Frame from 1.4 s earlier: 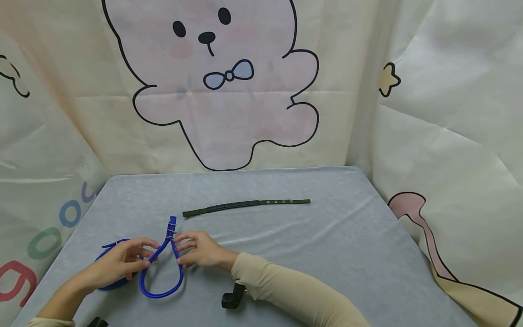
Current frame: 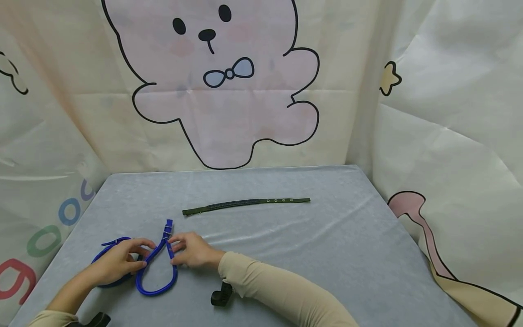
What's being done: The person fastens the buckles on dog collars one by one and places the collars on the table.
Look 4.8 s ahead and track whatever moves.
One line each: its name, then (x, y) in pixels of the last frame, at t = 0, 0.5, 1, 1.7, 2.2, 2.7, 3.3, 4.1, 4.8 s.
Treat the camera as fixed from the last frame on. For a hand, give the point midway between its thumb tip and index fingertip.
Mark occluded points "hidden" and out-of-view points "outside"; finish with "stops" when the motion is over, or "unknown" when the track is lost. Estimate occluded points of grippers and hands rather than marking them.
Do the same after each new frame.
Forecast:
dark green dog collar: (246, 202) (246, 202) (246, 202) (246, 202) (246, 202) (247, 202) (247, 202) (249, 210) (248, 226)
left hand: (154, 258) (154, 247) (171, 229) (197, 208) (195, 200) (194, 213) (190, 221) (194, 211) (207, 211)
right hand: (170, 256) (177, 247) (206, 233) (250, 208) (291, 190) (311, 197) (309, 202) (312, 188) (284, 206)

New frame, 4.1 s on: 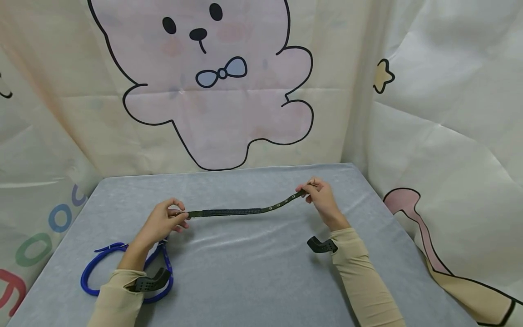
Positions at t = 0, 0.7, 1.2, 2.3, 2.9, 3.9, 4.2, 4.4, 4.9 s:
dark green dog collar: (245, 212) (244, 227) (244, 232) (250, 236) (249, 237) (246, 233) (245, 242) (244, 243) (246, 238)
left hand: (189, 214) (202, 214) (210, 206) (235, 223) (240, 225) (235, 223) (243, 233) (243, 233) (240, 229)
right hand: (307, 188) (280, 207) (272, 212) (250, 222) (247, 226) (252, 222) (242, 226) (238, 229) (249, 222)

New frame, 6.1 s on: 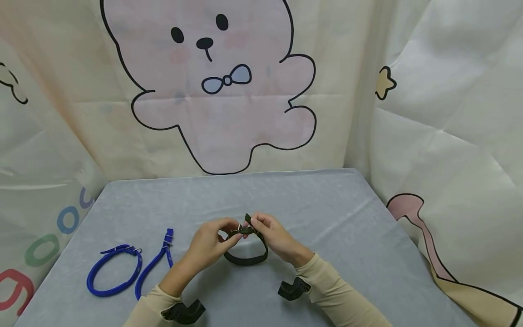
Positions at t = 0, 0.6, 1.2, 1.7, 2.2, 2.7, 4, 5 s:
dark green dog collar: (246, 245) (240, 248) (241, 244) (244, 240) (246, 241) (248, 239) (248, 234) (245, 231)
left hand: (245, 234) (244, 234) (241, 233) (227, 228) (234, 228) (230, 226) (221, 215) (234, 226)
right hand: (251, 227) (253, 231) (245, 233) (242, 231) (241, 230) (244, 231) (248, 225) (244, 229)

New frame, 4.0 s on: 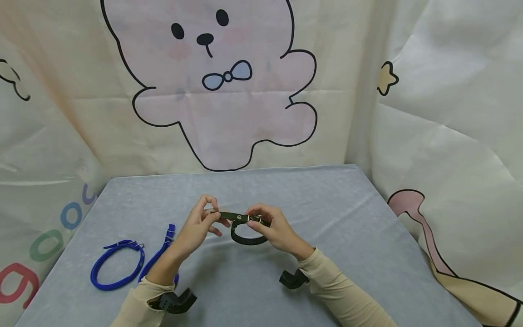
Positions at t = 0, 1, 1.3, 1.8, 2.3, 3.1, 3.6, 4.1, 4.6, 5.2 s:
dark green dog collar: (249, 229) (246, 227) (245, 226) (246, 228) (245, 230) (238, 234) (237, 232) (236, 236) stops
left hand: (222, 211) (235, 221) (234, 221) (233, 221) (238, 221) (242, 226) (239, 223) stops

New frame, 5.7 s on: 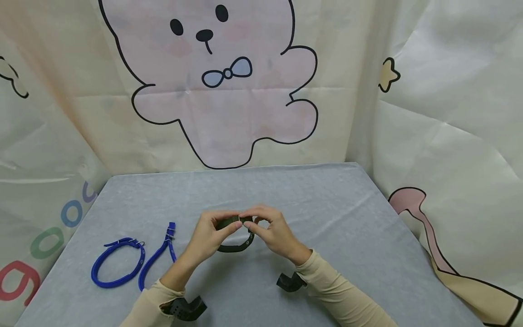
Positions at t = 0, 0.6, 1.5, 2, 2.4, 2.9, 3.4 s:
dark green dog collar: (234, 233) (231, 226) (237, 224) (236, 222) (230, 225) (214, 236) (202, 248)
left hand: (246, 220) (225, 207) (228, 213) (224, 209) (217, 213) (201, 224) (192, 236)
right hand: (246, 221) (246, 216) (255, 209) (253, 210) (247, 212) (232, 225) (221, 242)

